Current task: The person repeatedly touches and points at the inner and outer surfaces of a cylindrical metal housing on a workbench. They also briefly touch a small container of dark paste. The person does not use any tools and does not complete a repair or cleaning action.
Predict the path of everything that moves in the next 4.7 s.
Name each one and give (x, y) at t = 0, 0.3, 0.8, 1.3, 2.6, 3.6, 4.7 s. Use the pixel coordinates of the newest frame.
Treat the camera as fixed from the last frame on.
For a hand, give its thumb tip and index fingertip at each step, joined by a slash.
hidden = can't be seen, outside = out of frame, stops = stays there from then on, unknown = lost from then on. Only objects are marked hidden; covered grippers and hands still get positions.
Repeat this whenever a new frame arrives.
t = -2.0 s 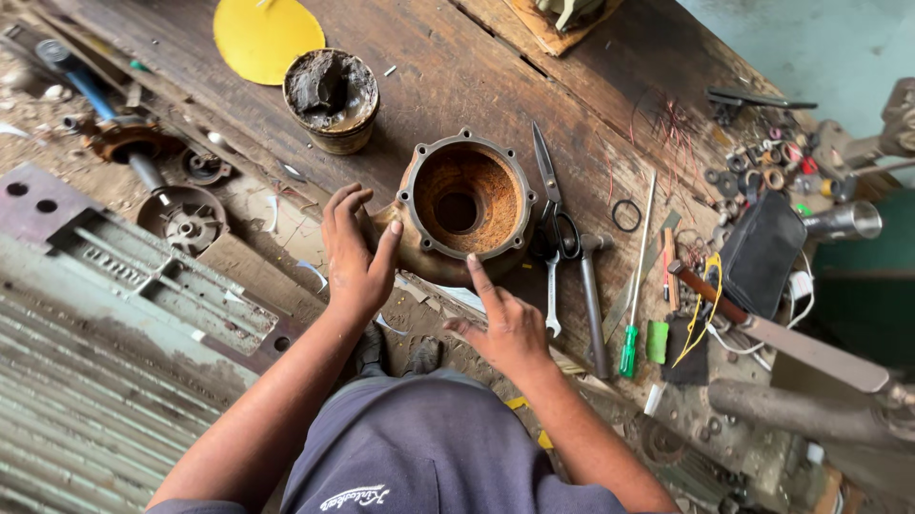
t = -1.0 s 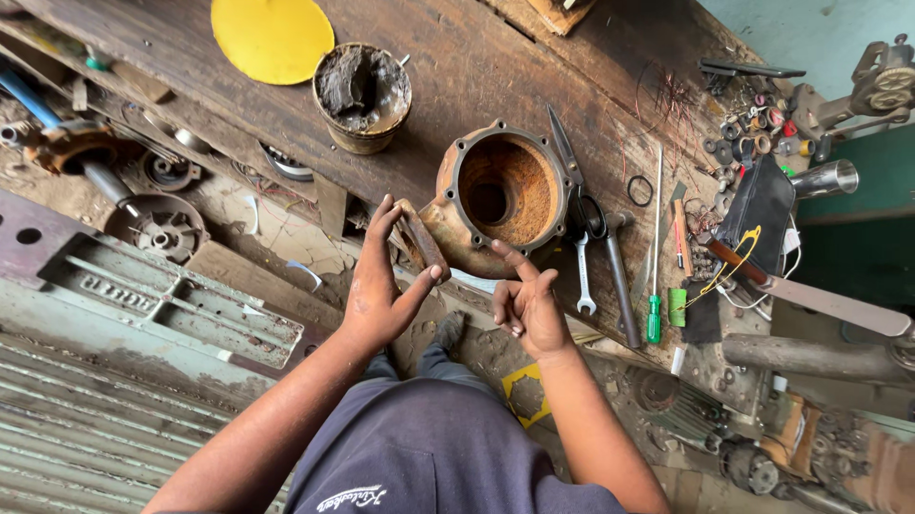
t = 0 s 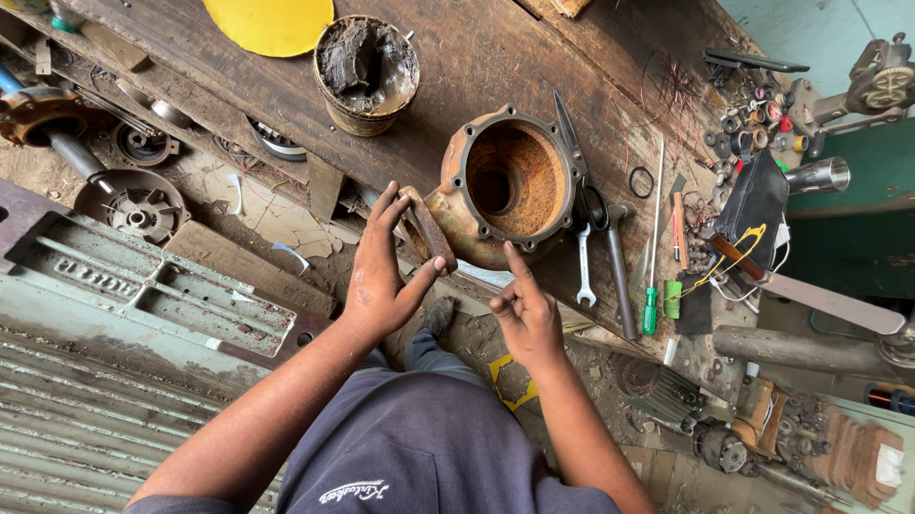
rusty metal pump housing: (506, 186) (510, 192) (545, 188) (530, 173) (526, 168) stops
left hand: (442, 262)/(400, 196) (448, 266)/(408, 201) (486, 260)/(449, 195) (450, 248)/(420, 179) (444, 239)/(407, 172) (472, 263)/(410, 172) (452, 265)/(394, 168)
right hand: (487, 298)/(513, 246) (491, 305)/(525, 249) (497, 299)/(537, 229) (459, 295)/(501, 215) (467, 288)/(511, 206) (555, 257)/(557, 217) (574, 236)/(589, 149)

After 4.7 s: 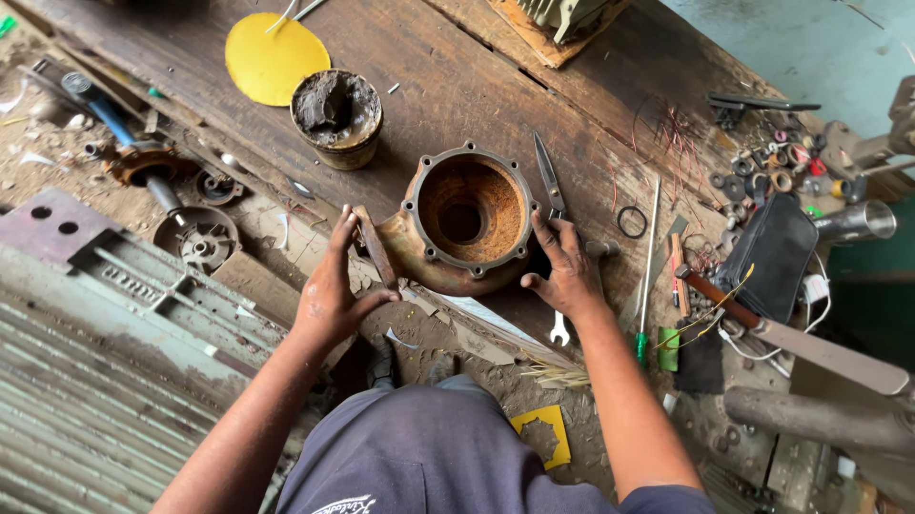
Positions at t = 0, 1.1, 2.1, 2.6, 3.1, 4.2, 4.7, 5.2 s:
rusty metal pump housing: (467, 218) (467, 218) (467, 218) (467, 218) (467, 212) (494, 201) (495, 176) (491, 194)
left hand: (401, 301)/(349, 215) (361, 299)/(360, 288) (375, 309)/(364, 289) (348, 295)/(354, 309) (409, 273)/(373, 236) (425, 179)/(411, 155) (501, 73)/(495, 66) (563, 99)/(566, 98)
right hand: (512, 279)/(528, 202) (531, 266)/(529, 199) (531, 311)/(512, 241) (566, 219)/(580, 156) (581, 177)/(552, 146) (569, 127)/(549, 93) (589, 181)/(598, 137) (567, 309)/(567, 238)

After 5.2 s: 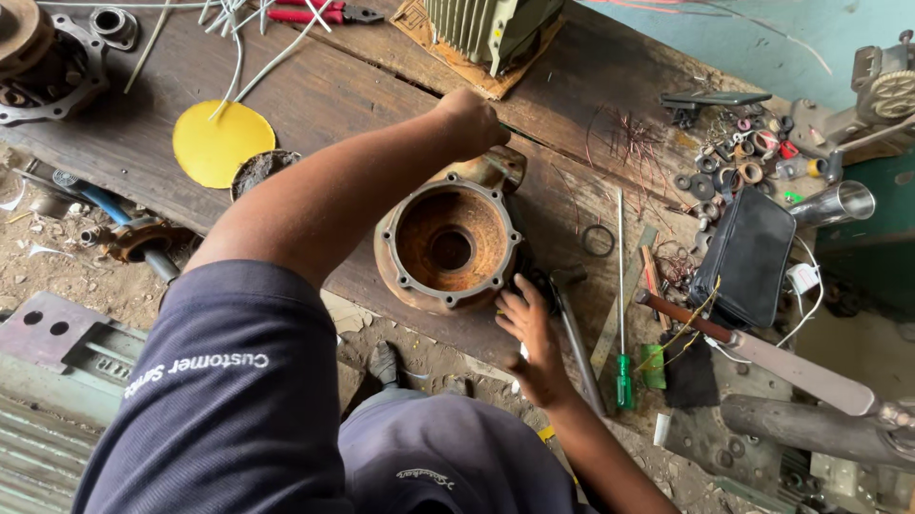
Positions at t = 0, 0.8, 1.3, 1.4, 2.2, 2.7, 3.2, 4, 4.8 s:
rusty metal pump housing: (449, 240) (420, 240) (410, 239) stops
small tub of dark paste: (263, 174) (263, 174) (263, 174) (263, 174) (288, 206) stops
left hand: (497, 143)/(503, 140) (442, 138)/(464, 110) (215, 308)/(213, 297) (235, 282)/(225, 267) (313, 240)/(247, 176) stops
right hand: (517, 361)/(523, 278) (493, 362)/(487, 275) (456, 277)/(461, 232) (406, 260)/(409, 212) (346, 252)/(321, 198) (343, 274)/(341, 217) (293, 285)/(315, 233) (307, 289)/(319, 229) (316, 274)/(327, 239)

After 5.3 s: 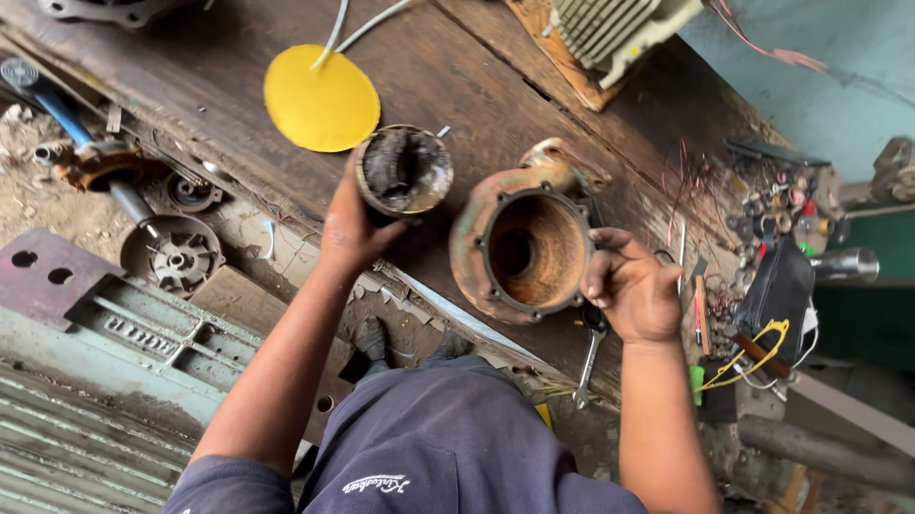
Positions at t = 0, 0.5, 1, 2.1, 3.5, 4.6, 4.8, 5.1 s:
left hand: (418, 216)/(359, 131) (435, 298)/(415, 261) (446, 278)/(446, 264) (442, 261)/(438, 249) (520, 323)/(478, 218) stops
right hand: (686, 274)/(593, 235) (651, 333)/(598, 290) (615, 311)/(580, 257) (584, 331)/(571, 271) (515, 351)/(557, 294) (545, 348)/(568, 293) stops

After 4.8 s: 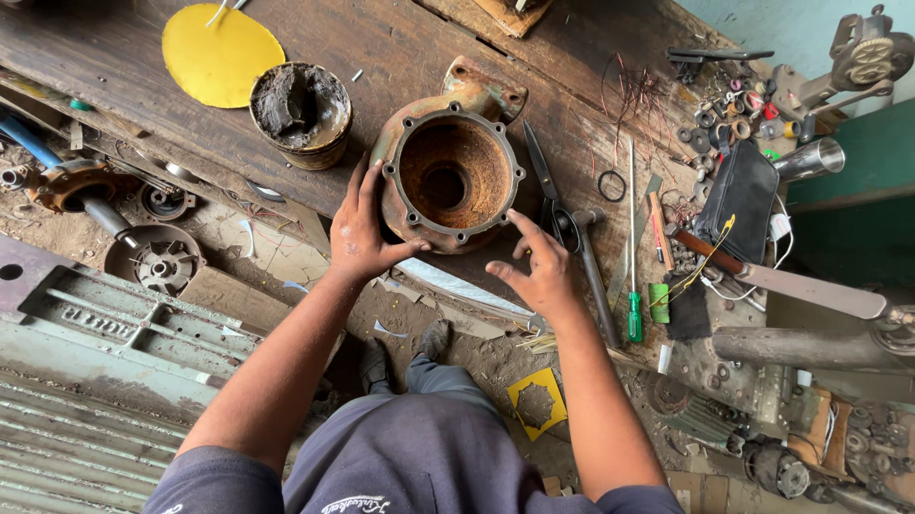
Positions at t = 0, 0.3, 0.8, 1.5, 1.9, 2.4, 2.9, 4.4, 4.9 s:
right hand: (481, 267)/(511, 205) (485, 269)/(515, 212) (467, 279)/(489, 221) (494, 251)/(519, 201) (506, 254)/(521, 219) (458, 275)/(484, 217) (436, 297)/(466, 228) (403, 275)/(433, 205) (399, 284)/(425, 219)

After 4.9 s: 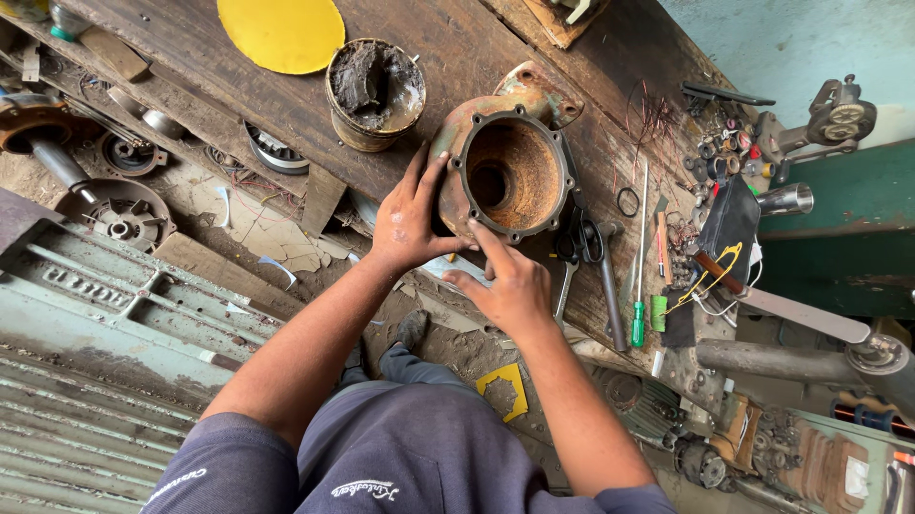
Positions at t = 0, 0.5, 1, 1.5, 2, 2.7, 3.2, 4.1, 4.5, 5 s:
right hand: (441, 276)/(473, 214) (448, 275)/(481, 211) (449, 271)/(474, 203) (462, 274)/(481, 209) (476, 283)/(491, 221) (479, 259)/(464, 187) (508, 267)/(476, 219) (527, 279)/(497, 221) (519, 280)/(492, 219) (521, 273)/(502, 214)

